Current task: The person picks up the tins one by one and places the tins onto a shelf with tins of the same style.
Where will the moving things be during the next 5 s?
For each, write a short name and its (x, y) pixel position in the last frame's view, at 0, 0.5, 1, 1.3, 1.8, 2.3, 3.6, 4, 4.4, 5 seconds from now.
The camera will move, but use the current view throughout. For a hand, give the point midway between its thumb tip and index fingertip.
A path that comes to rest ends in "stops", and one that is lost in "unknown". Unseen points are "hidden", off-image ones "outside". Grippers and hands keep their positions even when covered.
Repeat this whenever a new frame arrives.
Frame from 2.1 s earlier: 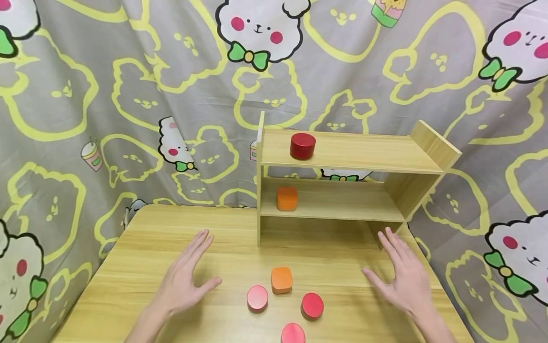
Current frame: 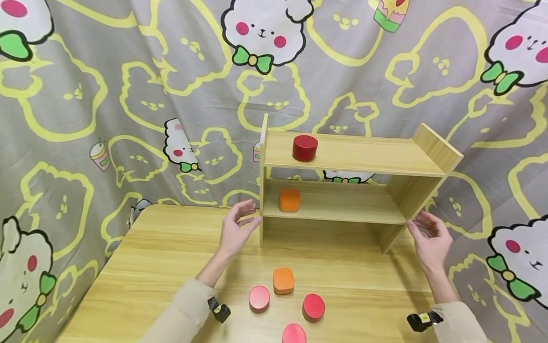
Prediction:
wooden shelf: (345, 191) (345, 191) (345, 191) (345, 190) (344, 191) (342, 191) (326, 191) (320, 192) (312, 192) (299, 192)
left hand: (257, 211) (260, 209) (262, 207) (264, 207) (262, 207) (260, 207) (243, 209) (236, 210) (228, 210) (217, 211)
right hand: (418, 218) (414, 217) (414, 218) (413, 218) (414, 218) (411, 218) (395, 219) (388, 219) (382, 220) (371, 219)

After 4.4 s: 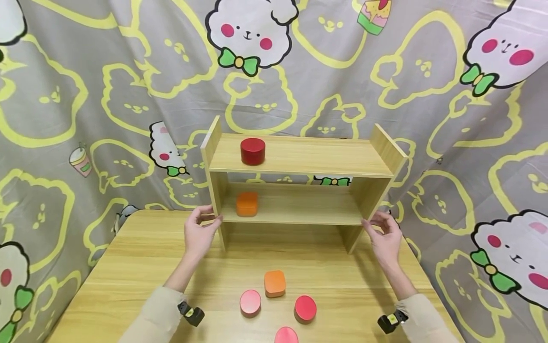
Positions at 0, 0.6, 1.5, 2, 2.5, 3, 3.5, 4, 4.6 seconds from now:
wooden shelf: (301, 193) (288, 193) (278, 192) stops
left hand: (217, 214) (205, 215) (197, 216) stops
right hand: (370, 219) (360, 219) (352, 221) (351, 236) (334, 261) (320, 285) (311, 302) (306, 312) (305, 313)

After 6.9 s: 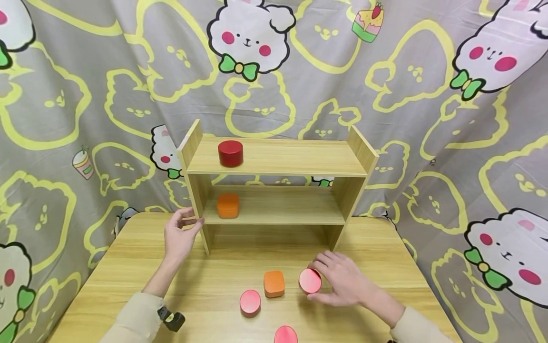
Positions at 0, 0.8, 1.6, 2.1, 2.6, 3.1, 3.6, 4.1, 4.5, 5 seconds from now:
round red tin: (310, 281) (302, 255) (291, 231) (281, 210) (273, 186) (267, 170) (264, 164) (262, 160) (261, 157) (261, 155)
right hand: (309, 286) (300, 260) (288, 234) (279, 212) (272, 188) (265, 173) (262, 166) (261, 161) (260, 155) (260, 151)

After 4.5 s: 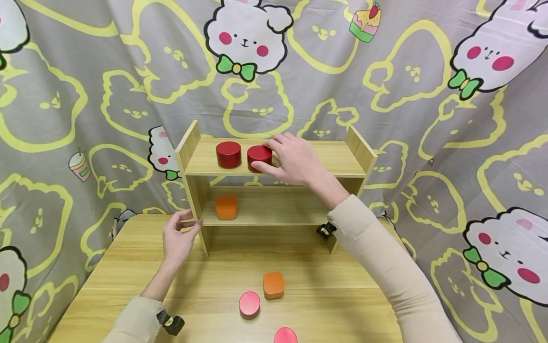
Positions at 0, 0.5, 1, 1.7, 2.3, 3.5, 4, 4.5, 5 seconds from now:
right hand: (258, 156) (258, 152) (259, 150) (274, 166) (286, 188) (291, 243) (285, 266) (282, 281) (280, 286)

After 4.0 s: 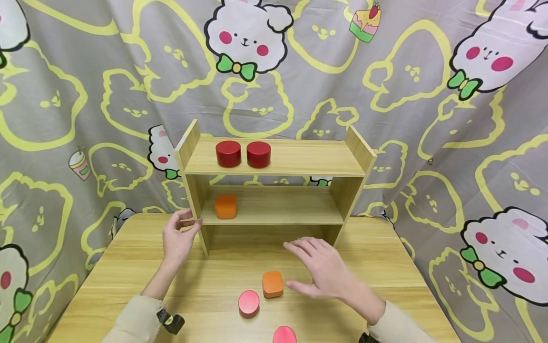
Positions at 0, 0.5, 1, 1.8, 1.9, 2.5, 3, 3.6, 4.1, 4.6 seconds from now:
square orange tin: (272, 284) (272, 284) (272, 284) (272, 284) (272, 284) (272, 284) (273, 283) (274, 283) (277, 277) (277, 265)
right hand: (284, 265) (281, 280) (279, 284) (275, 283) (275, 283) (273, 284) (274, 285) (276, 284) (278, 279) (279, 267)

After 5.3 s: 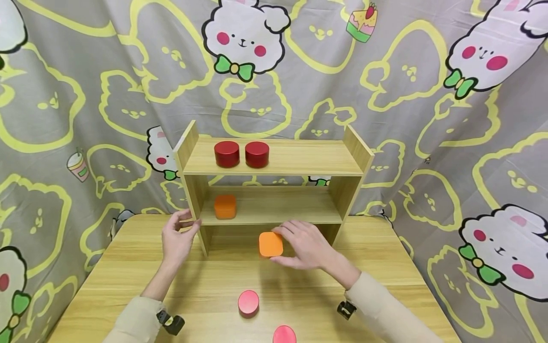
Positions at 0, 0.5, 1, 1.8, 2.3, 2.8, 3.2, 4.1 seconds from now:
square orange tin: (271, 245) (268, 235) (262, 223) (256, 217) (255, 215) (253, 213) (252, 211) (252, 206)
right hand: (272, 248) (268, 237) (264, 226) (259, 220) (256, 216) (255, 213) (254, 211) (259, 210)

